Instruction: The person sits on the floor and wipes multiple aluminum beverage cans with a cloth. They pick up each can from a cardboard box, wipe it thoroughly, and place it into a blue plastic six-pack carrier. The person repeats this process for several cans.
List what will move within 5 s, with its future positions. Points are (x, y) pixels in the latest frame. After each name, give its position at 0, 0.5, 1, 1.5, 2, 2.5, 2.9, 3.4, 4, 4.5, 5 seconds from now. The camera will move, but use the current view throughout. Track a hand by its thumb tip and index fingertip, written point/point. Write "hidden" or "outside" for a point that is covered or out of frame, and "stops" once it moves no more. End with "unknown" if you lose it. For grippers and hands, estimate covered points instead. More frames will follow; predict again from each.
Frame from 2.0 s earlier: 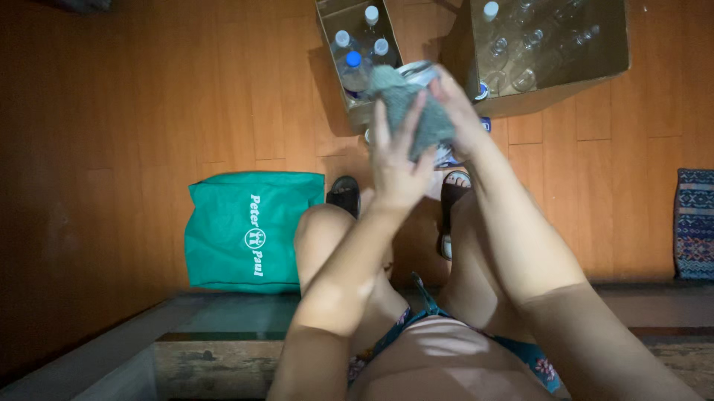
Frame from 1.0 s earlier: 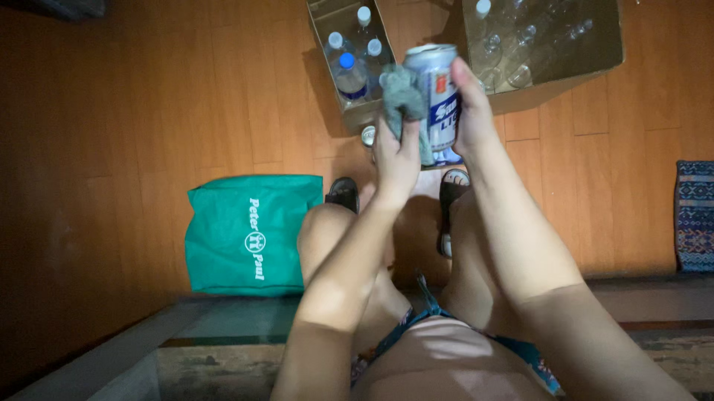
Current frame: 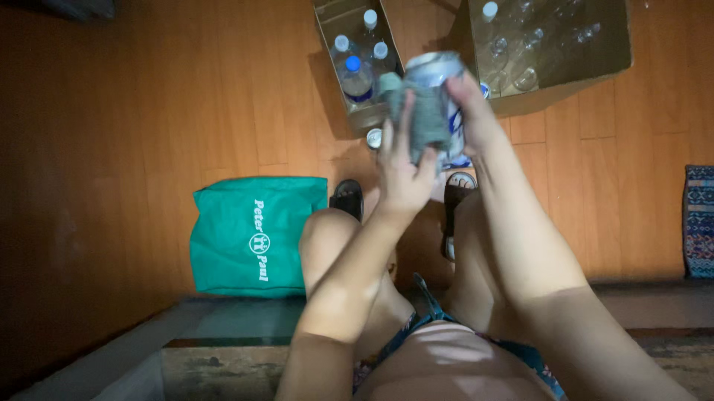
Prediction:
silver and blue beer can: (440, 102) (468, 74) (481, 72) (476, 68) (427, 120) (424, 115) (432, 121) (418, 106) (444, 108) (433, 110) (436, 91)
grey-green cloth: (414, 116) (431, 123) (440, 112) (408, 105) (386, 117) (394, 107) (400, 146) (409, 156) (420, 116) (406, 110) (411, 128)
left hand: (430, 147)/(407, 100) (441, 144)/(424, 116) (442, 148)/(457, 106) (431, 142)/(420, 104) (389, 123)/(395, 114) (402, 123)/(375, 102) (388, 119)/(403, 113) (382, 125)/(405, 114) (431, 160)/(435, 112) (420, 139)/(419, 91) (423, 140)/(395, 111)
right hand: (458, 80)/(426, 68) (519, 40)/(450, 46) (530, 47)/(463, 50) (510, 53)/(480, 50) (461, 92)/(433, 78) (419, 108)/(432, 75) (432, 124)/(438, 79) (410, 126)/(428, 71) (429, 112)/(440, 78) (416, 139)/(422, 85) (446, 83)/(444, 66)

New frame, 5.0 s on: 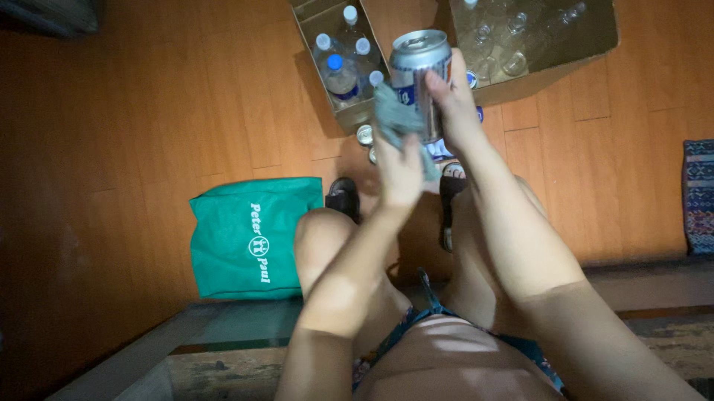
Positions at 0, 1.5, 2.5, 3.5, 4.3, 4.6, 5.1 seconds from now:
silver and blue beer can: (421, 86) (429, 125) (437, 112) (435, 95) (447, 98) (425, 95) (438, 93)
grey-green cloth: (399, 125) (402, 143) (413, 151) (419, 126) (418, 144) (415, 122) (411, 138)
left hand: (412, 136)/(382, 108) (391, 133)/(397, 114) (399, 128)/(404, 119) (436, 149)/(396, 105) (437, 159)/(419, 112) (435, 144)/(380, 91) (400, 111)/(399, 104)
right hand: (429, 78)/(428, 60) (466, 114)/(434, 88) (472, 106)/(443, 71) (444, 71)/(443, 59) (496, 66)/(454, 47) (441, 82)/(423, 63) (445, 88)/(440, 55)

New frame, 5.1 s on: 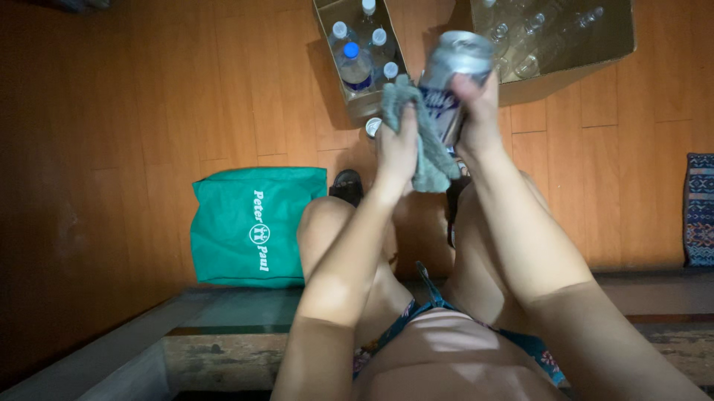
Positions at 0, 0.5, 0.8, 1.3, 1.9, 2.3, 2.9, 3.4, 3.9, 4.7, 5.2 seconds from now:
silver and blue beer can: (453, 89) (437, 107) (454, 96) (454, 81) (476, 63) (498, 58) (423, 111) (450, 85) (446, 98) (433, 88) (440, 73)
grey-green cloth: (421, 134) (433, 156) (431, 159) (425, 108) (443, 113) (416, 133) (400, 142) (440, 113) (430, 147) (410, 112) (428, 121)
left hand: (411, 106)/(411, 99) (418, 121)/(416, 105) (407, 111)/(424, 109) (466, 140)/(440, 89) (443, 138)/(463, 100) (402, 125)/(402, 110) (375, 98)/(388, 80) (460, 128)/(430, 82) (395, 110)/(424, 103) (420, 114)/(411, 91) (436, 127)/(408, 104)
right hand: (462, 84)/(458, 51) (442, 116)/(430, 86) (478, 77)/(454, 58) (478, 59)/(435, 72) (516, 37)/(463, 48) (535, 43)/(488, 38) (433, 113)/(421, 75) (457, 75)/(462, 58) (473, 71)/(452, 59) (454, 92)/(429, 54) (467, 64)/(448, 44)

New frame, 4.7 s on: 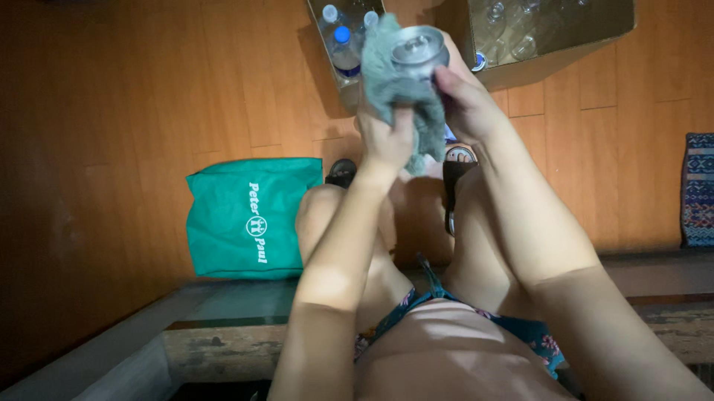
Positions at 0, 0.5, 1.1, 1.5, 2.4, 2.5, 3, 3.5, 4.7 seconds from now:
silver and blue beer can: (422, 69) (429, 52) (419, 90) (450, 60) (424, 70) (412, 105) (443, 55) (445, 57) (436, 68)
grey-green cloth: (402, 96) (420, 104) (392, 119) (424, 96) (406, 85) (389, 110) (422, 118) (417, 103) (427, 130)
left hand: (411, 97)/(401, 74) (428, 110)/(399, 87) (376, 96)/(385, 85) (450, 119)/(399, 73) (418, 96)/(385, 62) (369, 79)/(380, 68) (397, 87)/(416, 79) (430, 113)/(394, 77) (403, 87)/(414, 81)
right hand: (443, 72)/(417, 33) (456, 41)/(437, 22) (438, 77)/(429, 39) (461, 57)/(457, 21) (425, 50)/(419, 45) (410, 72)/(400, 71) (476, 24)/(458, 9) (482, 21)/(430, 38) (459, 45)/(442, 28)

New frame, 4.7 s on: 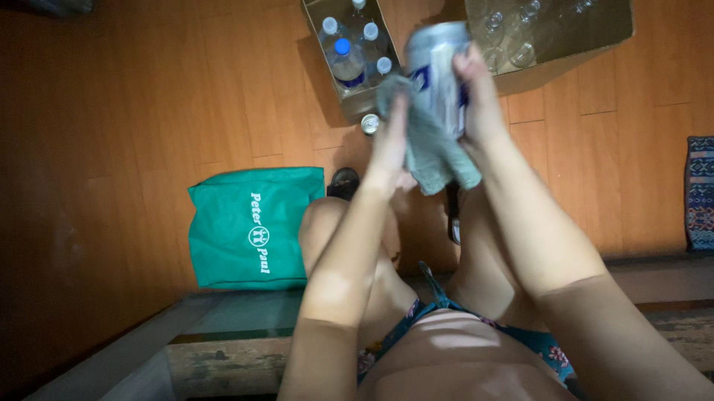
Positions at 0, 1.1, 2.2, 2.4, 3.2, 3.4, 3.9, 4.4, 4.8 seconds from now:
silver and blue beer can: (440, 80) (470, 77) (447, 82) (430, 84) (440, 63) (446, 70) (428, 79) (436, 69) (402, 96)
grey-green cloth: (430, 140) (440, 134) (423, 124) (406, 114) (413, 116) (415, 102) (404, 123) (405, 109) (385, 113)
left hand: (406, 98)/(416, 91) (449, 114)/(446, 104) (412, 104)/(402, 83) (423, 123)/(386, 86) (419, 96)/(413, 88) (449, 116)/(405, 80) (387, 94)/(391, 82) (427, 101)/(417, 95) (372, 96)/(369, 76)
right hand: (462, 58)/(445, 41) (503, 56)/(480, 23) (489, 47)/(455, 46) (422, 91)/(434, 61) (442, 59)/(446, 32) (446, 56)/(454, 40) (431, 85)/(435, 44) (436, 59)/(445, 36) (408, 103)/(404, 67)

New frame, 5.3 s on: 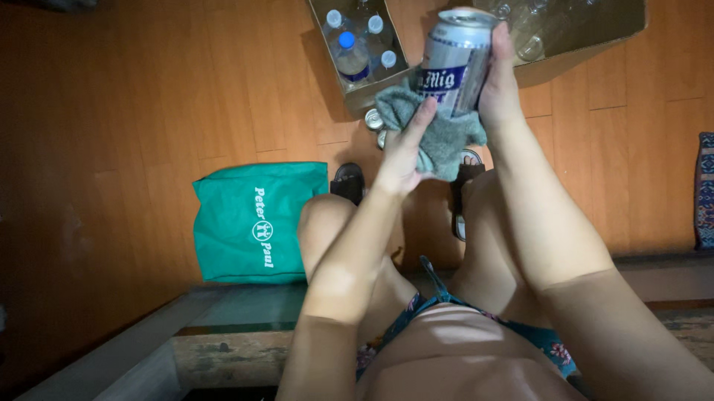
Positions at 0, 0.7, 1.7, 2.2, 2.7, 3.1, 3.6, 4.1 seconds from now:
silver and blue beer can: (455, 67) (426, 78) (418, 80) (430, 68) (418, 89) (464, 64) (439, 69) (450, 72)
grey-green cloth: (433, 129) (409, 116) (392, 107) (425, 133) (399, 113) (421, 120) (418, 107) (426, 130)
left hand: (427, 104)/(433, 90) (384, 85)/(388, 70) (383, 99)/(375, 72) (432, 106)/(431, 98) (400, 94)/(373, 59) (431, 105)/(432, 103) (435, 115)/(387, 66) (399, 92)/(397, 85)
right hand: (508, 26)/(458, 19) (425, 91)/(436, 48) (426, 97)/(427, 49) (438, 62)/(462, 21) (432, 80)/(414, 69) (515, 43)/(468, 31) (428, 75)/(443, 40) (449, 73)/(458, 35)

